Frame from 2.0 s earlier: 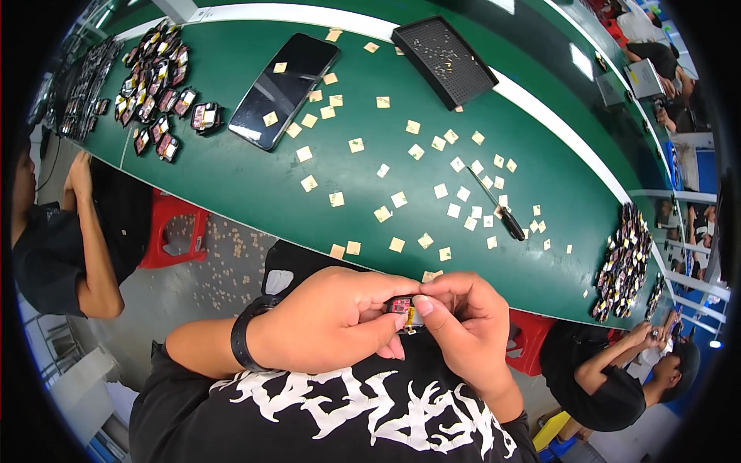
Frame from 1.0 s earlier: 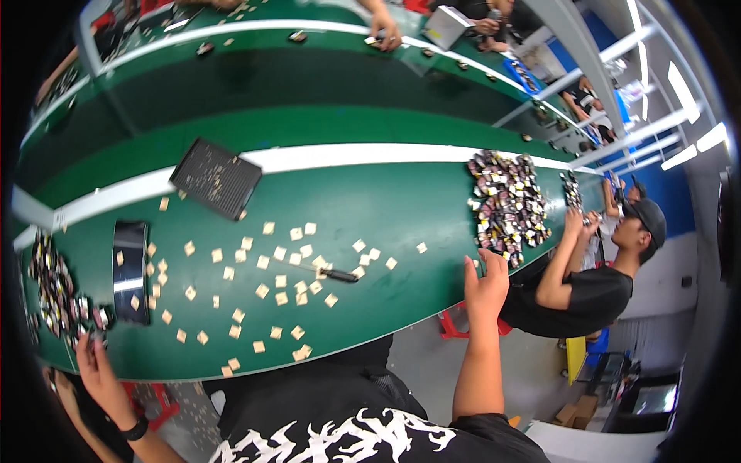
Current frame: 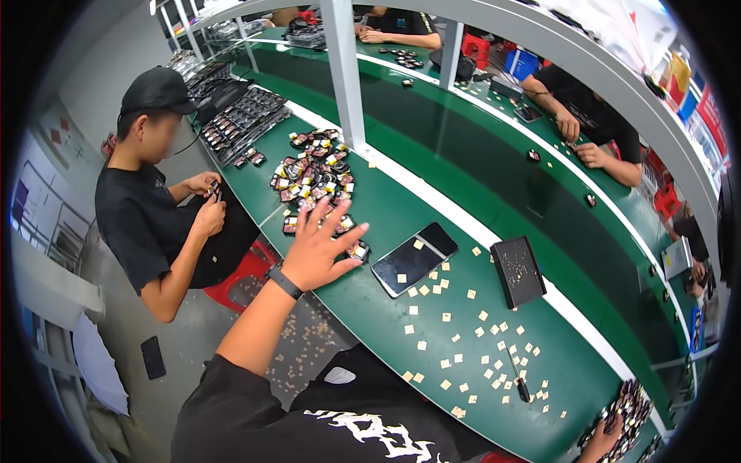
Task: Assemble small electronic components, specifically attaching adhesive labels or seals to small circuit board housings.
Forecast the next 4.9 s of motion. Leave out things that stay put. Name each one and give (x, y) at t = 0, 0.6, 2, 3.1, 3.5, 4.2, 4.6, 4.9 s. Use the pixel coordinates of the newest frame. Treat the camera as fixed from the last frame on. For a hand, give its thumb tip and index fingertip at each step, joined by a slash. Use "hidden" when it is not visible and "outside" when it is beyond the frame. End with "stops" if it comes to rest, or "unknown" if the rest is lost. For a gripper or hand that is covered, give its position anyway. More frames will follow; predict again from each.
small black circuit board housing: hidden (577, 421) (459, 383) (452, 390) (449, 389) (446, 378) (436, 374) (437, 375)
metal tweezers: hidden hidden (463, 410) (464, 398) (461, 398) (468, 392) (529, 393) (553, 377)
small black circuit board housing: (359, 251) (350, 232) stops
left hand: (354, 261)/(361, 228) (354, 248)/(360, 213) (444, 385)/(463, 375) (443, 393)/(461, 379) (440, 397)/(458, 380) (439, 384)/(450, 369) (433, 375)/(444, 364) (436, 374)/(446, 365)
right hand: (604, 422)/(617, 413) (560, 426)/(586, 410) (460, 421)/(468, 414) (463, 420)/(472, 406) (456, 428)/(468, 407) (462, 424)/(471, 411) (529, 411)/(532, 404) (552, 387)/(556, 380)

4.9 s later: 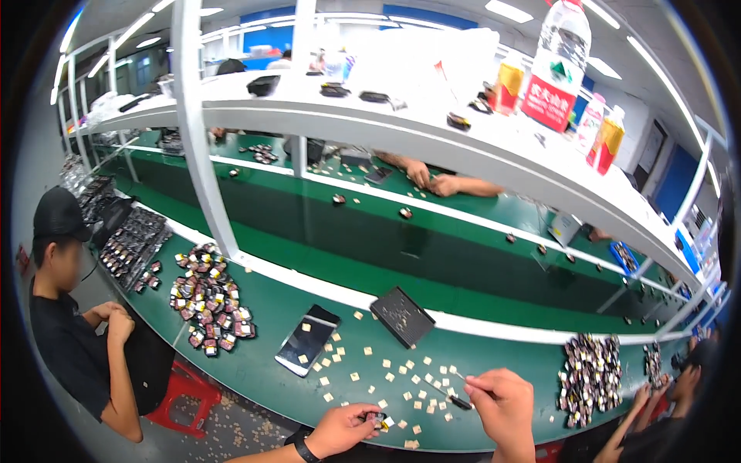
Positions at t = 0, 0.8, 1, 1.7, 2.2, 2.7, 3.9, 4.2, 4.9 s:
metal tweezers: (465, 379) (428, 336) (430, 374) (390, 423) (402, 437) (408, 430) (421, 424) (409, 435) (406, 458)
yellow adhesive backing square: hidden hidden hidden hidden (389, 433) (418, 427) (425, 407) (419, 425) outside
left hand: (372, 420)/(379, 410) (369, 425)/(375, 416) (366, 420)/(370, 405) (363, 426)/(371, 408) (368, 428)/(375, 412) (377, 423)/(382, 410) (382, 438)/(391, 424) (376, 432)/(385, 413) (370, 439)/(390, 412)
right hand: (470, 386)/(470, 379) (434, 343)/(433, 332) (432, 386)/(433, 373) (401, 432)/(405, 430) (404, 440)/(413, 432) (396, 430)/(398, 424) (388, 432)/(401, 423) (405, 437)/(408, 427) (401, 439)/(394, 424)

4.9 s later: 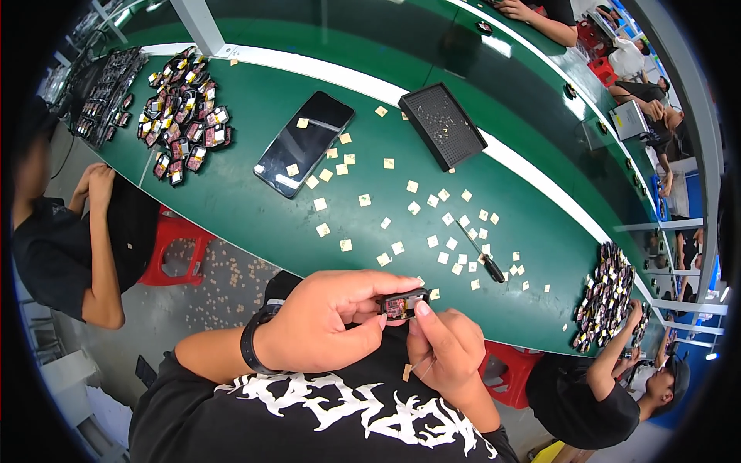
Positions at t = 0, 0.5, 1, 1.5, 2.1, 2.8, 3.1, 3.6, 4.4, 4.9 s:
small black circuit board housing: (404, 304) (329, 247) (323, 248) (354, 277) (379, 290) (376, 309) (376, 320) (373, 327) (374, 336) (374, 340)
small black circuit board housing: hidden hidden hidden (571, 339) (423, 298) stops
metal tweezers: (419, 357) hidden hidden hidden hidden (436, 360) (398, 349) (387, 350) (385, 356) (381, 361)
left hand: (376, 321)/(413, 282) (331, 255)/(342, 230) (302, 264)/(327, 208) (330, 292)/(359, 238) (350, 300)/(387, 253) (339, 318)/(387, 282) (337, 328)/(387, 289) (335, 337)/(387, 294) (333, 341)/(382, 311) (334, 347)/(382, 316)
right hand: (417, 320)/(415, 302) (580, 334)/(586, 330) (576, 333)/(585, 330) (569, 330)/(574, 331) (416, 309)/(429, 293) (436, 358)/(442, 339) (424, 349)/(423, 348) (417, 350)/(410, 344) (417, 362)/(404, 351) (412, 365)/(404, 354)

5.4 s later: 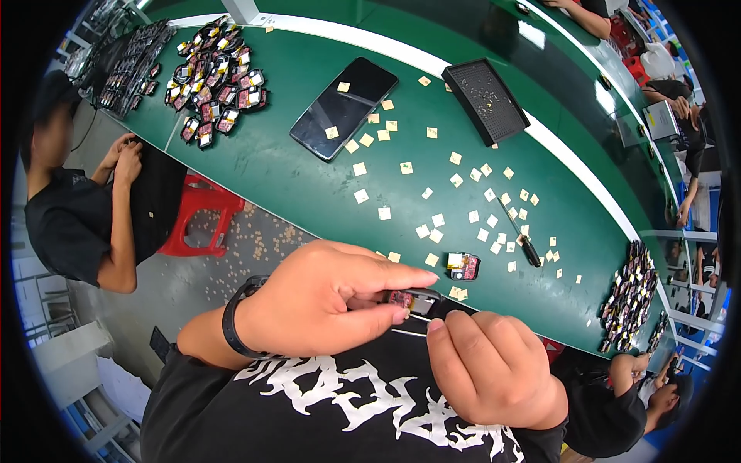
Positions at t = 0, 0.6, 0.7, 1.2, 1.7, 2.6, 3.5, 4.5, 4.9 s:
small black circuit board housing: (412, 303) (250, 143) (244, 141) (241, 132) stops
small black circuit board housing: (462, 266) (464, 273) (465, 274) (443, 266) (429, 276) (442, 306) (450, 306) (440, 287) (440, 289)
metal tweezers: (419, 326) (414, 299) (413, 295) (409, 278) (453, 283) (457, 315) (461, 316) (569, 310) hidden
yellow adhesive backing square: hidden hidden hidden hidden hidden (466, 311) (474, 320) (583, 304) hidden
left hand: (384, 309)/(425, 282) (255, 151)/(254, 133) (243, 148)/(241, 135) (399, 245)/(415, 210) (431, 295)/(452, 255) (434, 312)/(458, 269) (431, 310)/(471, 262) (441, 282)/(453, 285) (439, 285)/(451, 285)
right hand: (448, 341)/(448, 331) (449, 287)/(474, 252) (449, 287)/(474, 255) (417, 285)/(452, 257) (459, 297)/(468, 288) (444, 326)/(456, 306) (446, 314)/(453, 301) (564, 306)/(562, 311) (588, 319)/(602, 323)

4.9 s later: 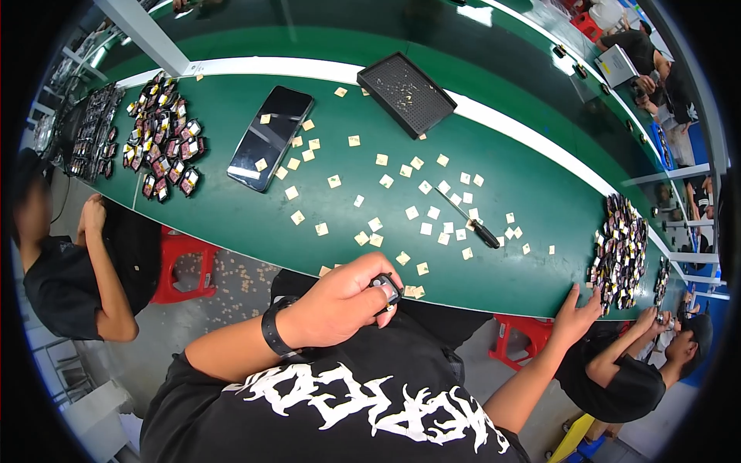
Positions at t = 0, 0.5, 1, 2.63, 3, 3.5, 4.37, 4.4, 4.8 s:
small black circuit board housing: (384, 293) (379, 299) (367, 303) (326, 289) (332, 304) (327, 315) (337, 325) (337, 325) (329, 319)
metal tweezers: hidden hidden hidden (360, 315) (348, 327) (342, 342) (346, 351) (346, 351) (363, 359)
left hand: (386, 289)/(399, 287) (365, 319)/(400, 259) (354, 314)/(388, 271) (303, 291)/(344, 267) (311, 300)/(351, 279) (310, 311)/(347, 286) (317, 319)/(356, 300) (317, 319)/(356, 299) (315, 324)/(344, 297)
right hand: (578, 288)/(595, 287) (591, 274)/(600, 272) (594, 274)/(596, 276) (384, 312)/(379, 303) (375, 326)/(364, 312) (374, 340)/(363, 329) (373, 356)/(353, 340) (373, 355)/(353, 339) (385, 356)/(374, 342)

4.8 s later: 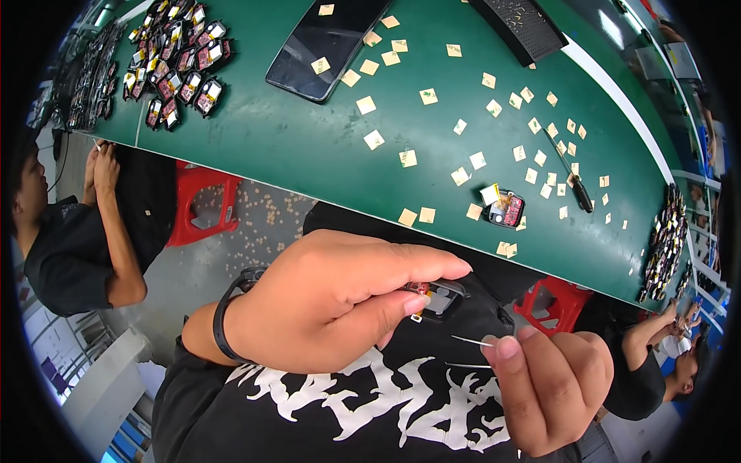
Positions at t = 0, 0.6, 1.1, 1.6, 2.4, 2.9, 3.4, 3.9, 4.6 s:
small black circuit board housing: (434, 297) (437, 304) (437, 305) (432, 298) (429, 308) (443, 313) (455, 322) (412, 228) (202, 73)
metal tweezers: (477, 353) (441, 336) (434, 333) (432, 330) (428, 341) (440, 341) (441, 350) (497, 301) (508, 254)
left hand: (413, 304)/(457, 266) (371, 308)/(457, 264) (362, 307)/(455, 266) (356, 306)/(454, 263) (361, 310)/(455, 282) (364, 320)/(471, 280) (376, 321)/(475, 295) (372, 246)/(405, 195) (212, 85)/(201, 54)
right hand: (496, 344)/(506, 336) (470, 342)/(469, 324) (461, 339)/(459, 321) (457, 332)/(457, 313) (459, 346)/(452, 329) (480, 347)/(472, 326) (474, 351)/(467, 338) (507, 286)/(524, 266) (497, 230)/(526, 196)

